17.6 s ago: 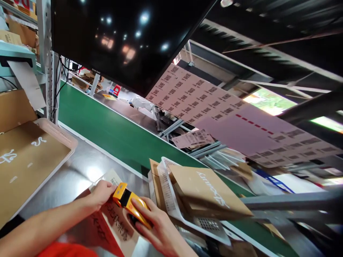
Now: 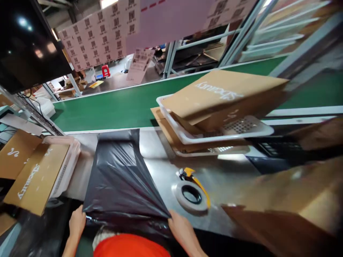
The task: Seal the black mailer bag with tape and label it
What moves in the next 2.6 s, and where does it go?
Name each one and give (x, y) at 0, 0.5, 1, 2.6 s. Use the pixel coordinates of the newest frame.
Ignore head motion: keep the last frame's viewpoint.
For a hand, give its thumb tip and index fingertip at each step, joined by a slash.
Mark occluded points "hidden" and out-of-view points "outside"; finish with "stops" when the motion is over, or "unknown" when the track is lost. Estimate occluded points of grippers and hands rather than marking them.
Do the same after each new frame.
black mailer bag: (122, 187) (124, 195) (118, 196) (116, 196)
right hand: (172, 219)/(163, 217) (173, 256)/outside (154, 252)/(157, 252) unknown

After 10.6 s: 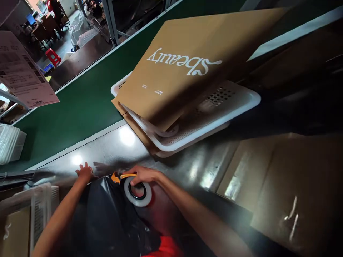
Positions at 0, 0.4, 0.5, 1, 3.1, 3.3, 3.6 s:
yellow tape dispenser with tape roll: (135, 188) (171, 226) (192, 244) (191, 255) (127, 224) (134, 186) (135, 183)
black mailer bag: (107, 218) (105, 228) (104, 233) (94, 239) hidden (97, 201) (96, 194)
left hand: (99, 177)/(96, 175) (104, 172)/(103, 182) (105, 177)/(106, 181) (139, 256)/(130, 224) unknown
right hand: (133, 187)/(123, 178) (165, 217)/(152, 200) (182, 229)/(166, 209) (190, 252)/(176, 223) (126, 219)/(122, 200) (129, 180)/(127, 175) (130, 178)/(127, 173)

